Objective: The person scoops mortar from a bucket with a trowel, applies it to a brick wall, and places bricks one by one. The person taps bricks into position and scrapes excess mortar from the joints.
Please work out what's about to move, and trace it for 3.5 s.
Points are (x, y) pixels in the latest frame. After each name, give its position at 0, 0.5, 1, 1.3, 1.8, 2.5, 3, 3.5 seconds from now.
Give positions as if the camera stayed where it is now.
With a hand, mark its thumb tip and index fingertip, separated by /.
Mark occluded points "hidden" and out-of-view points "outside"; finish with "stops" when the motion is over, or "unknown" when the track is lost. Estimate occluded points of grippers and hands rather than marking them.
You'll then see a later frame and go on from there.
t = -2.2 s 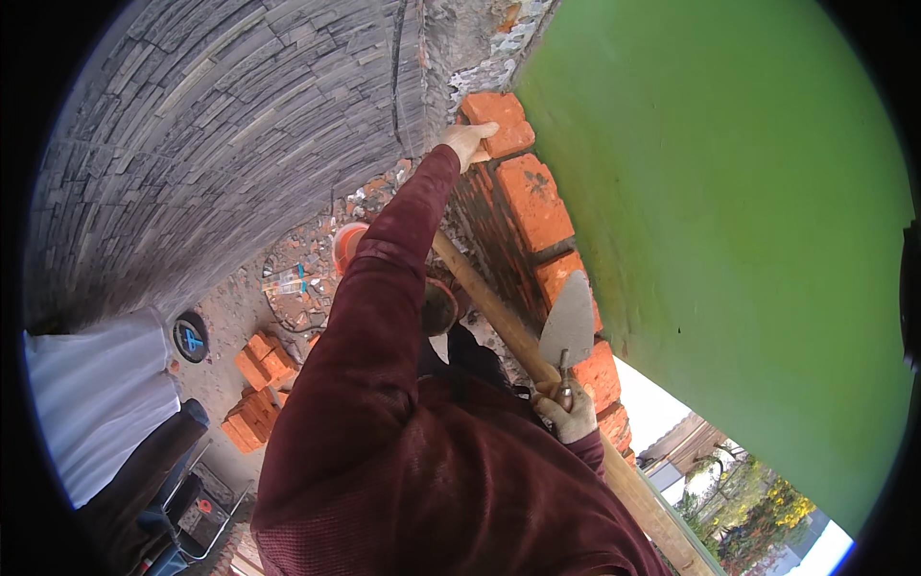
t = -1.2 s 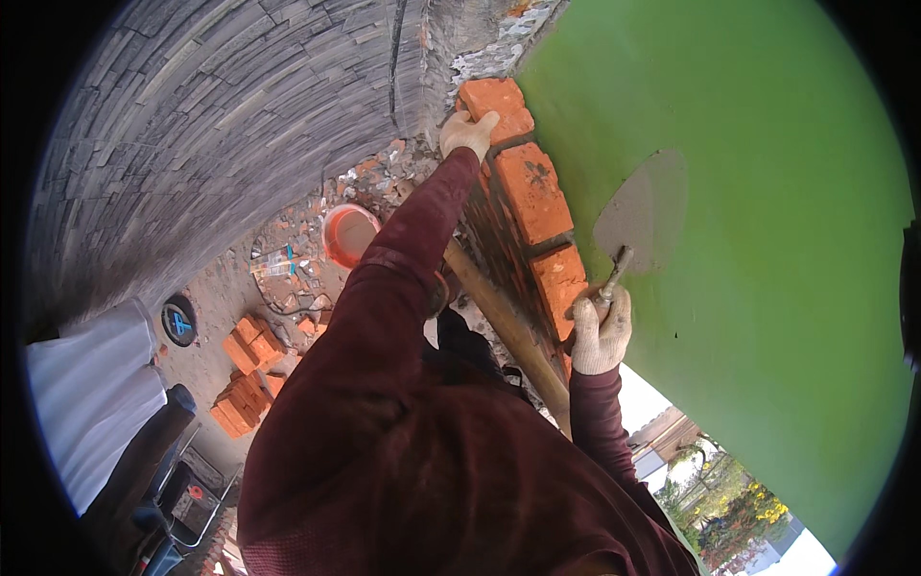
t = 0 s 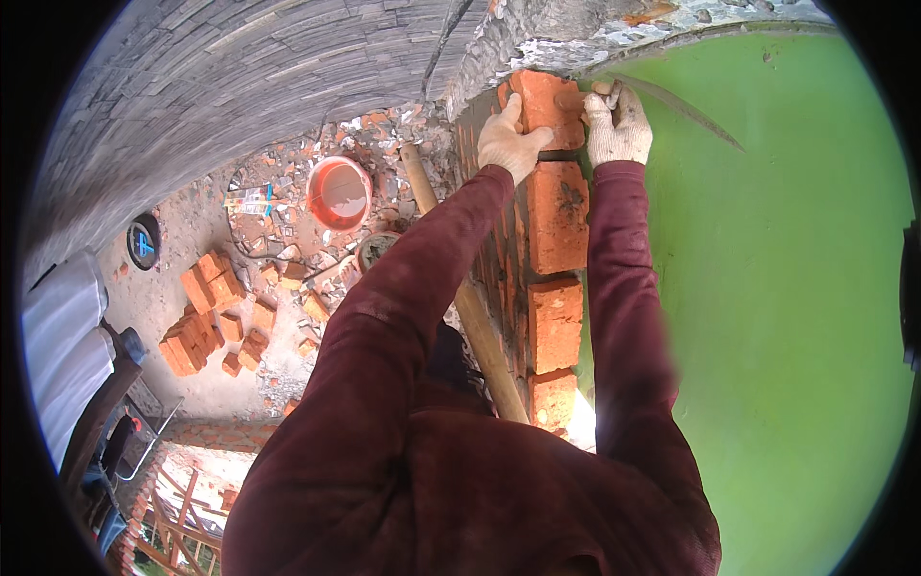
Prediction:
steel trowel with wooden handle: (662, 101) (705, 108) (678, 104) (660, 109) (493, 175) (461, 316) (412, 295) (407, 280)
left hand: (550, 135)/(511, 100) (542, 119)/(510, 89) (538, 120)/(509, 86) (540, 119)/(509, 84) (373, 252)/(366, 238) (326, 358)/(320, 334) (361, 382)/(349, 356) (360, 378)/(352, 361)
right hand: (595, 101)/(605, 90) (619, 94)/(630, 88) (593, 102)/(604, 94) (589, 102)/(601, 103) (480, 242)/(502, 233) (431, 361)/(450, 360) (417, 323)/(423, 316) (433, 306)/(433, 296)

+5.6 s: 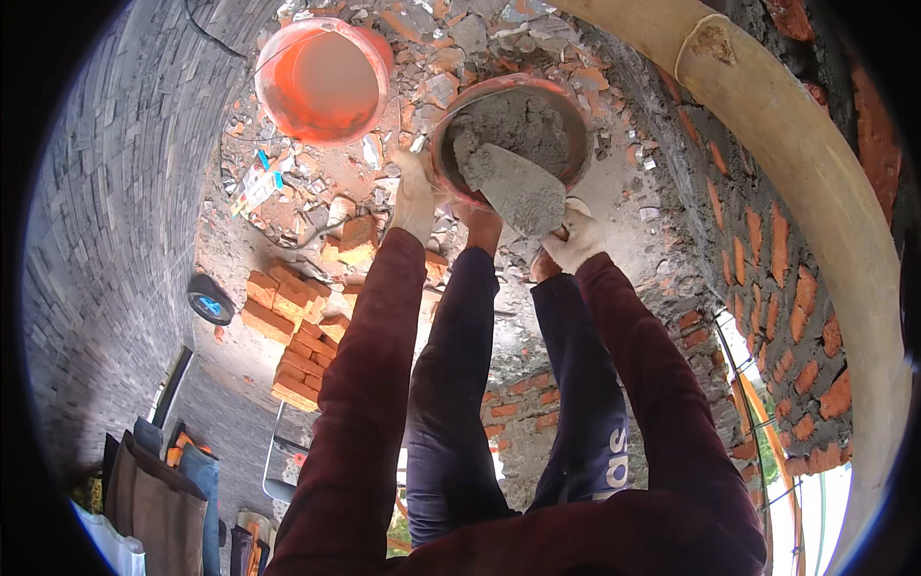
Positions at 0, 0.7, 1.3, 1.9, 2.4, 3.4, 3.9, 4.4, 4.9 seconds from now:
steel trowel with wooden handle: (521, 193) (615, 154) (731, 116) (753, 154) (825, 197) (509, 167) (532, 188) (622, 208) (702, 101)
orange bucket of gray mortar: (511, 141) (487, 157) (487, 157) (487, 157) (487, 157) (513, 152) (532, 156) (496, 159) (496, 159)
left hand: (414, 167)/(425, 159) (464, 367)/(446, 337) (500, 405)/(486, 378) (506, 399)/(492, 377) (509, 398)/(491, 373) (443, 157)/(459, 157) (457, 180)/(469, 169) (412, 210)/(405, 202) (505, 416)/(492, 380)
right hand: (544, 241)/(547, 226) (675, 254)/(685, 246) (710, 280)/(713, 266) (712, 316)/(715, 295) (740, 332)/(743, 308) (558, 202)/(556, 185) (556, 230)/(557, 214) (624, 239)/(633, 237) (686, 233)/(695, 226)

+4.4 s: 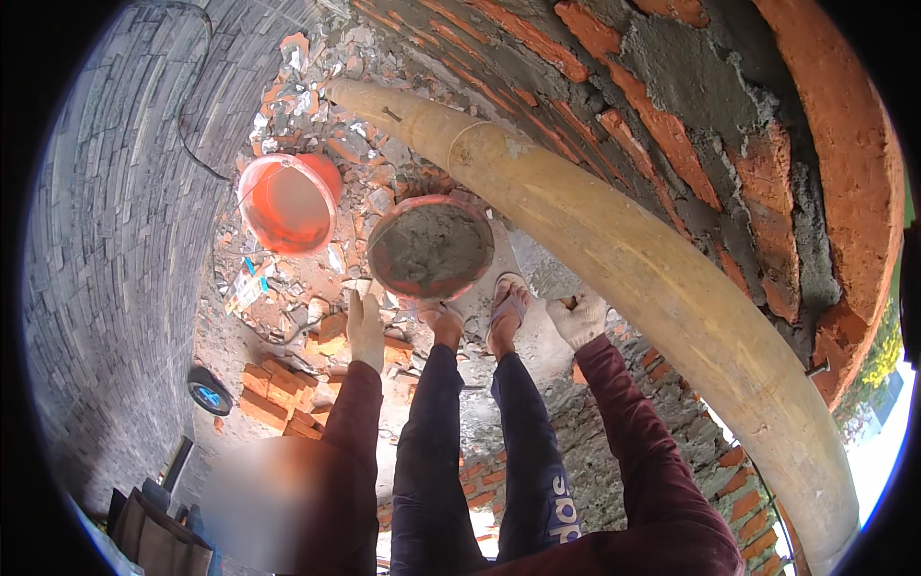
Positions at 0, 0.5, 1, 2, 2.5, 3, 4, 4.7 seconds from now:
steel trowel with wooden handle: (547, 271) (594, 157) (660, 176) (678, 379) (476, 245) (462, 260) (575, 150) (627, 136)
orange bucket of gray mortar: (430, 249) (430, 249) (430, 249) (430, 249) (437, 244) (455, 238) (435, 250) (435, 250)
left hand: (370, 296)/(367, 290) (459, 460)/(446, 431) (458, 448)/(445, 428) (437, 390)/(414, 364) (375, 260)/(385, 252) (403, 247)/(409, 240) (428, 400)/(415, 373) (468, 462)/(454, 439)
right hand: (552, 297)/(561, 294) (599, 279)/(609, 270) (620, 308)/(630, 288) (634, 404)/(630, 393) (523, 262)/(526, 249) (517, 266)/(515, 258) (579, 271)/(589, 253) (632, 310)/(629, 271)

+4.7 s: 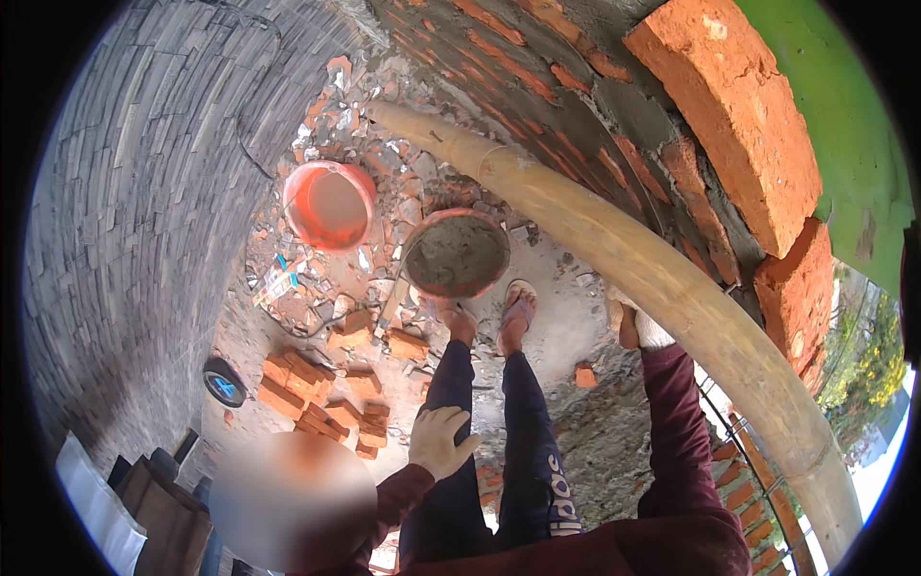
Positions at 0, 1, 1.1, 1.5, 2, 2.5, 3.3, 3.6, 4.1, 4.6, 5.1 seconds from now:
steel trowel with wooden handle: (612, 158) (607, 164) (645, 192) (604, 182) (618, 328) (499, 257) outside (455, 52) (493, 248) (483, 261) (475, 275)
left hand: (478, 437)/(466, 416) (475, 431)/(465, 415) (476, 431)/(466, 415) (473, 431)/(464, 416) (434, 345)/(403, 328) (410, 257)/(416, 252) (405, 338)/(403, 328) (412, 336)/(406, 325) (419, 271)/(422, 266) (437, 267)/(440, 267) (384, 289)/(405, 286)
right hand: (617, 296)/(616, 267) (614, 267)/(619, 252) (625, 295)/(629, 279) (619, 293)/(625, 286) (600, 352)/(607, 353) (529, 292)/(541, 276) (449, 51)/(461, 49) (473, 188)/(487, 187) (523, 275)/(534, 264) (506, 284)/(514, 277) (511, 313)/(517, 307)

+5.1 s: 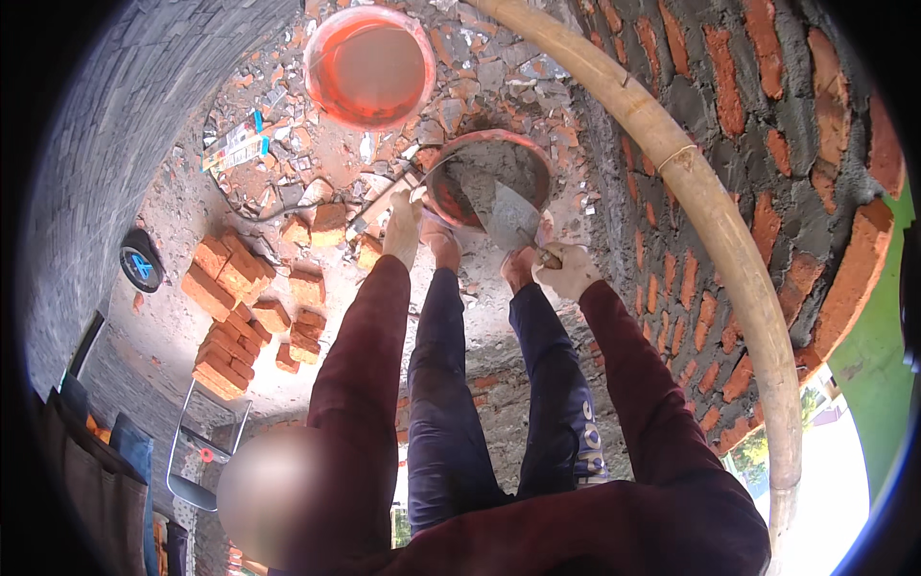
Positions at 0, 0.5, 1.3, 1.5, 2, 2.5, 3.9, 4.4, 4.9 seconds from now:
steel trowel with wooden handle: (509, 219) (628, 204) hidden outside hidden hidden hidden (574, 256) (516, 174)
left hand: (392, 198)/(407, 200) (310, 314)/(325, 301) (373, 415)/(389, 392) (342, 451)/(358, 417) (348, 489)/(362, 452) (357, 506)/(364, 468) (386, 462)/(395, 422) (516, 417)/(473, 373) (506, 394)/(485, 371)
right hand: (537, 273)/(543, 267) (667, 352)/(684, 318) (840, 91)/(830, 88) (712, 30)/(713, 30) outside unknown

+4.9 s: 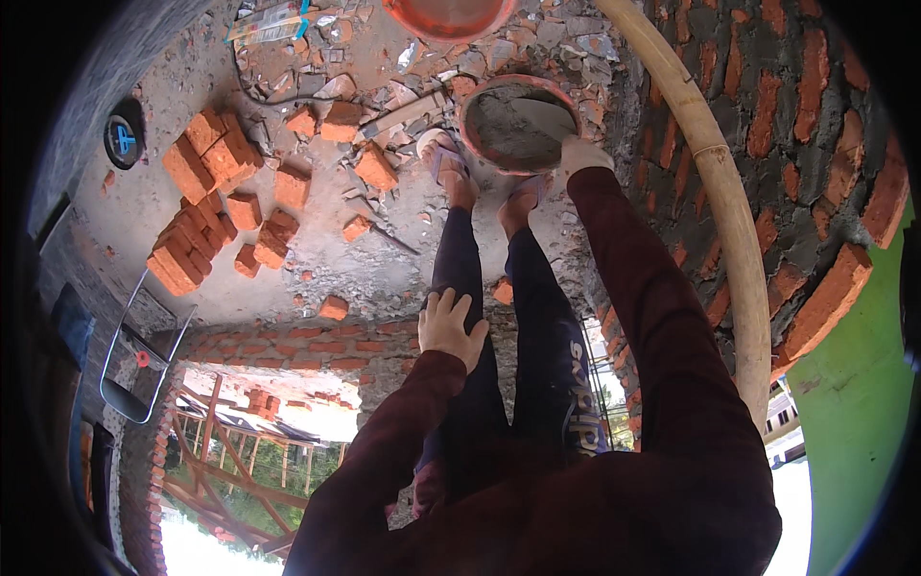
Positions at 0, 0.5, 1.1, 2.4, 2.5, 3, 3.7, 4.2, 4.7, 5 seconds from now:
steel trowel with wooden handle: (547, 122) (510, 137) (628, 186) hidden hidden hidden hidden hidden hidden hidden
left hand: (482, 324)/(466, 297) (475, 325)/(460, 297) (439, 293)/(424, 260) (291, 335)/(285, 303) (296, 328)/(294, 301) (307, 311)/(306, 282) (335, 331)/(331, 290) (366, 328)/(361, 305) (385, 363)/(378, 325) (365, 379)/(359, 340)
right hand: (569, 163)/(572, 152) (528, 180)/(534, 174) (642, 303)/(651, 266) (804, 71)/(807, 62) (800, 60)/(810, 55) (791, 9)/(797, 17) unknown

